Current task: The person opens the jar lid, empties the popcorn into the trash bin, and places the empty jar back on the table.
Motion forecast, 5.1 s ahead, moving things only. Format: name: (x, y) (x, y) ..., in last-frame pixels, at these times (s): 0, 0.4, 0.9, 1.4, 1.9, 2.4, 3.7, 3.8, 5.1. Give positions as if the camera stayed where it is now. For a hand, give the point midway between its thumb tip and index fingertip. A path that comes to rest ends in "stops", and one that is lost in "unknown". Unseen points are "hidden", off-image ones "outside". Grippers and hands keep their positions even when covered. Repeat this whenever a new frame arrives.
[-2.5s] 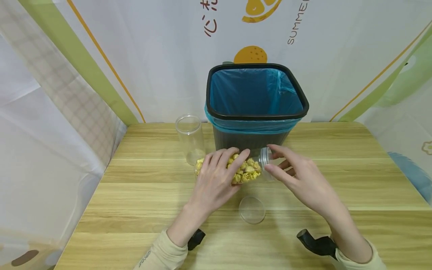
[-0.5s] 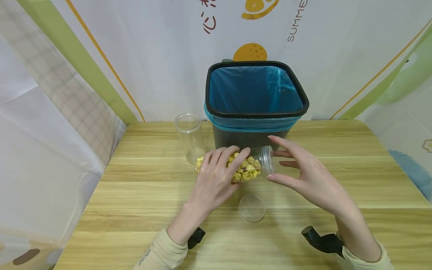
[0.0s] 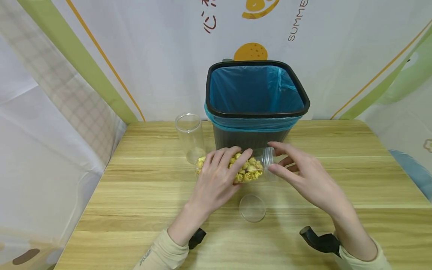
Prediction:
clear plastic screw lid: (269, 162) (270, 162) (270, 162) (273, 161) (280, 159) (286, 157) (295, 157) (296, 158) (299, 166)
right hand: (265, 155) (264, 159) (266, 163) (268, 161) (273, 158) (279, 154) (287, 155) (288, 156) (292, 167)

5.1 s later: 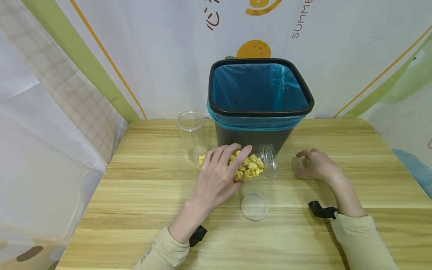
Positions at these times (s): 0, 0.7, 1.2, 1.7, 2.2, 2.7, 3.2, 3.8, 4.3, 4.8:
clear plastic jar: (236, 163) (235, 161) (234, 160) (230, 157) (225, 154) (220, 151) (217, 149) (210, 146) (206, 137) (205, 124)
yellow popcorn: (240, 166) (239, 164) (238, 163) (234, 160) (229, 157) (224, 154) (220, 152) (213, 149) (210, 140) (211, 128)
left hand: (243, 164) (243, 163) (240, 160) (235, 157) (231, 154) (227, 150) (223, 147) (215, 146) (213, 134) (214, 121)
right hand: (294, 166) (301, 151) (305, 142) (307, 134) (312, 116) (318, 95) (310, 87) (300, 92) stops

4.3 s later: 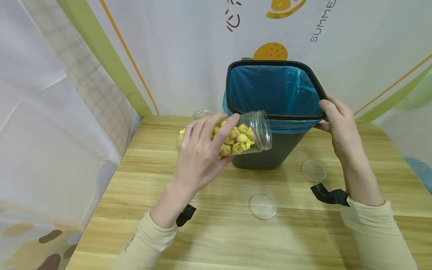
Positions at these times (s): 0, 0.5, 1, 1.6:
clear plastic jar: (224, 136) (225, 123) (226, 112) (222, 89)
yellow popcorn: (228, 140) (230, 128) (231, 117) (230, 96)
left hand: (231, 134) (234, 122) (237, 109) (236, 89)

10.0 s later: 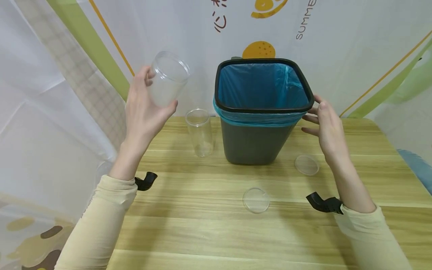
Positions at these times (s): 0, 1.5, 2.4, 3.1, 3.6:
clear plastic jar: (166, 81) (163, 132) (167, 141) stops
left hand: (160, 84) (160, 134) (165, 139) (160, 135) (161, 125)
right hand: (314, 98) (325, 116) (312, 136) (305, 146) (299, 153)

